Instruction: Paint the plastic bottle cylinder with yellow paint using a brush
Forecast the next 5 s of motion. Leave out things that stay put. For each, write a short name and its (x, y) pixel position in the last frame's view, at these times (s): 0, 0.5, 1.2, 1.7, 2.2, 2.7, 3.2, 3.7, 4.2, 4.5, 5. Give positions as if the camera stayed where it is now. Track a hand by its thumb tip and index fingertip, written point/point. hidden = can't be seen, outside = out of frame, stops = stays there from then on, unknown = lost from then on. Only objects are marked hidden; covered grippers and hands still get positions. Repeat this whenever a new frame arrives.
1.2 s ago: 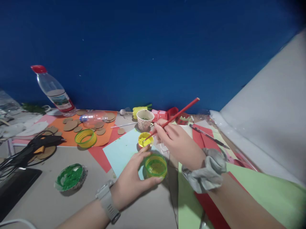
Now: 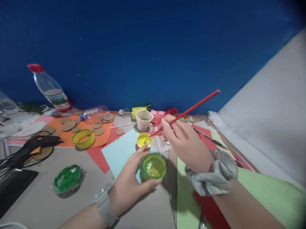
red paintbrush: (182, 115) (177, 118) (175, 121) (174, 121) (171, 123) (171, 123) (170, 123) (171, 123) (172, 124) (172, 124) (175, 124)
right hand: (168, 128)/(157, 125) (159, 125)/(158, 136) (158, 128)/(153, 134) (164, 133)/(153, 126) (156, 125)/(155, 135) (155, 127)/(152, 136) (154, 127)/(156, 136) (153, 127)/(154, 137) (153, 128)/(152, 137) stops

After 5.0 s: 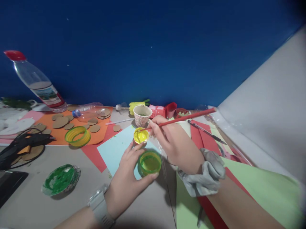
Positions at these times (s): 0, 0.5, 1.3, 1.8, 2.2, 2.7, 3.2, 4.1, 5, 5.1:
red paintbrush: (177, 120) (172, 119) (180, 118) (171, 119) (189, 114) (184, 114) (175, 115) (190, 111) (178, 115) (193, 110)
right hand: (152, 122)/(151, 133) (154, 123)/(152, 134) (154, 121)/(154, 133) (155, 121)/(155, 133) (159, 117)/(159, 131) (155, 118)/(153, 128) (154, 121)/(152, 130) (157, 118)/(158, 132) (154, 122)/(156, 134) (156, 121)/(159, 133)

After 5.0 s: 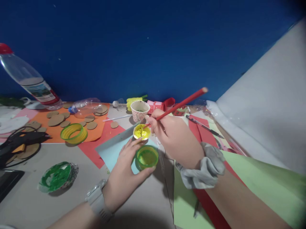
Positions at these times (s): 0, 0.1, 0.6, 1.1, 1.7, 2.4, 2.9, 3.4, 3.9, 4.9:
red paintbrush: (174, 109) (189, 103) (178, 105) (174, 108) (191, 99) (186, 101) (177, 105) (172, 106) (172, 103) (163, 108)
translucent yellow-green plastic cylinder: (147, 158) (147, 158) (147, 157) (147, 157) (147, 158) (148, 158) (147, 158) (147, 158) (147, 158) (150, 151)
right hand: (150, 117)/(152, 129) (152, 115)/(155, 128) (152, 115)/(155, 127) (151, 115)/(152, 126) (156, 109)/(160, 123) (154, 112)/(159, 122) (151, 114)/(154, 122) (149, 115)/(154, 124) (150, 114)/(153, 126) (153, 112)/(149, 118)

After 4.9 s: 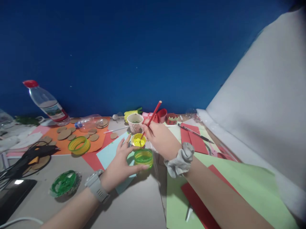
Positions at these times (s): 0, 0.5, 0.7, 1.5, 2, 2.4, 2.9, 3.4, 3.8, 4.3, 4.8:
red paintbrush: (151, 120) (152, 119) (156, 116) (153, 118) (152, 119) (152, 121) (152, 123) (153, 121) stops
right hand: (142, 124)/(140, 128) (142, 123)/(142, 131) (143, 123)/(144, 132) (142, 124)/(144, 134) (141, 126)/(143, 135) (141, 125)/(141, 133) stops

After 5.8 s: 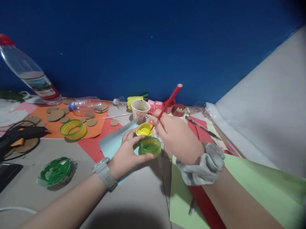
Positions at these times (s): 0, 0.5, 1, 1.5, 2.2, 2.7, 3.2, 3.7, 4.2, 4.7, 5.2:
red paintbrush: (165, 108) (167, 106) (168, 107) (184, 98) (184, 101) (186, 100) (183, 99) (174, 103) (188, 101) (183, 99) (177, 100)
right hand: (150, 116)/(148, 125) (152, 115)/(148, 123) (153, 113)/(148, 122) (165, 102)/(164, 116) (167, 103)/(165, 113) (169, 106)/(167, 114) (166, 111)/(160, 113) (154, 111)/(152, 119) (161, 112)/(160, 121) (156, 111)/(155, 119) (157, 110)/(156, 116)

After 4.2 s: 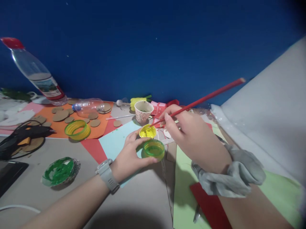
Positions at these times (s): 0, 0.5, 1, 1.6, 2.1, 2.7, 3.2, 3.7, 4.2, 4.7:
red paintbrush: (195, 104) (189, 102) (183, 102) (189, 106) (186, 103) (185, 104) (184, 102) (187, 104) (184, 107) (184, 106)
right hand: (166, 115)/(165, 124) (161, 113)/(159, 121) (161, 112)/(161, 118) (161, 117)/(158, 127) (157, 116)/(155, 121) (167, 123)/(153, 123) (161, 115)/(158, 120) (162, 110)/(158, 121) (160, 115)/(158, 122) (158, 116)/(162, 127)

